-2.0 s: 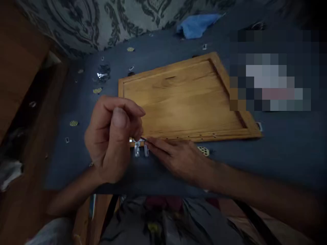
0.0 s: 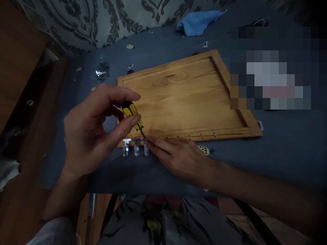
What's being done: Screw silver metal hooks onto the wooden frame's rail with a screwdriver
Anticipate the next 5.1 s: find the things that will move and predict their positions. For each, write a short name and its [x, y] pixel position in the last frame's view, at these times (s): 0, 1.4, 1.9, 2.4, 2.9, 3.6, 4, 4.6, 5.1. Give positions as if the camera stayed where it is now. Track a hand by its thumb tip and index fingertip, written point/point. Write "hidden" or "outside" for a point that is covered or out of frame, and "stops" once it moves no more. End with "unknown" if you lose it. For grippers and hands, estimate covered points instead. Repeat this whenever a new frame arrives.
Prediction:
left hand: [138, 123]/[147, 91] [141, 122]/[145, 95] [130, 117]/[139, 86] [130, 120]/[145, 92] [129, 121]/[142, 94] [133, 121]/[155, 97] [134, 121]/[142, 86] [134, 121]/[143, 90] [137, 123]/[145, 92]

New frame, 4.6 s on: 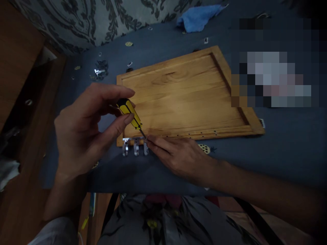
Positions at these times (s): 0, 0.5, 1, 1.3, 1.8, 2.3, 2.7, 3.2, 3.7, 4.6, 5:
yellow and black screwdriver: [133, 117] [133, 117] [133, 118] [133, 117] [134, 117] [134, 117] [134, 117] [134, 117] [134, 118] [132, 119] [117, 113]
left hand: [133, 119]/[141, 86] [136, 121]/[143, 88] [137, 121]/[144, 91] [134, 119]/[141, 87] [136, 122]/[144, 87] [138, 122]/[146, 91] [138, 121]/[144, 89] [140, 120]/[145, 91] [138, 122]/[150, 93] [141, 126]/[150, 96] [127, 113]/[136, 81]

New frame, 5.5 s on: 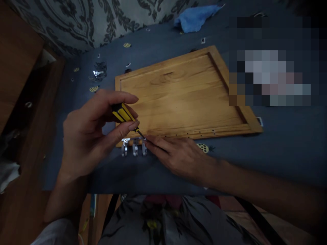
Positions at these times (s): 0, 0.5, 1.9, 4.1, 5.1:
yellow and black screwdriver: [128, 119] [131, 122] [138, 123] hidden [143, 139]
left hand: [138, 128]/[144, 96] [141, 129]/[150, 102] unknown

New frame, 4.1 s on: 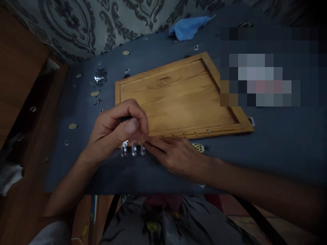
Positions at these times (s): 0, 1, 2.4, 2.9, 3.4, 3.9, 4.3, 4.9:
yellow and black screwdriver: hidden [139, 138] [128, 104] [132, 106] stops
right hand: [155, 149]/[144, 144] [155, 149]/[143, 144] [156, 149]/[143, 144] [157, 149]/[144, 145] [157, 149]/[144, 144] [155, 149]/[144, 145] [153, 149]/[144, 145] [161, 140]/[152, 139]

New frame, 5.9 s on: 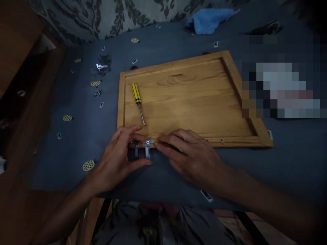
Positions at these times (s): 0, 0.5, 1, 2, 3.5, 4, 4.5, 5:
left hand: [151, 161]/[142, 128] [151, 161]/[144, 128] [150, 161]/[144, 128] [139, 152]/[129, 119] [94, 98]/[91, 93] [94, 106]/[91, 101] [95, 106]/[92, 100] [96, 108]/[94, 104]
right hand: [165, 150]/[155, 146] [162, 154]/[150, 149] [162, 155]/[150, 149] [160, 160]/[149, 155] [164, 157]/[149, 155] [165, 155]/[150, 154] [163, 156]/[149, 154] [164, 154]/[148, 155]

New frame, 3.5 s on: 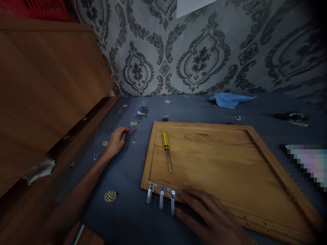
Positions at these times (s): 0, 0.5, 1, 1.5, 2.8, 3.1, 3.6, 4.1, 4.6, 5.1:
small metal screw: hidden hidden hidden [128, 141] [176, 194] [176, 193] [175, 194] [176, 194] [175, 194] [178, 195]
left hand: [130, 134]/[129, 129] [128, 139]/[126, 134] [128, 139]/[127, 134] [128, 141]/[127, 137] [177, 194]/[174, 196] [178, 194]/[174, 197] [177, 196]/[173, 198] [178, 196]/[172, 196] [177, 195]/[170, 195] [181, 197]/[173, 196]

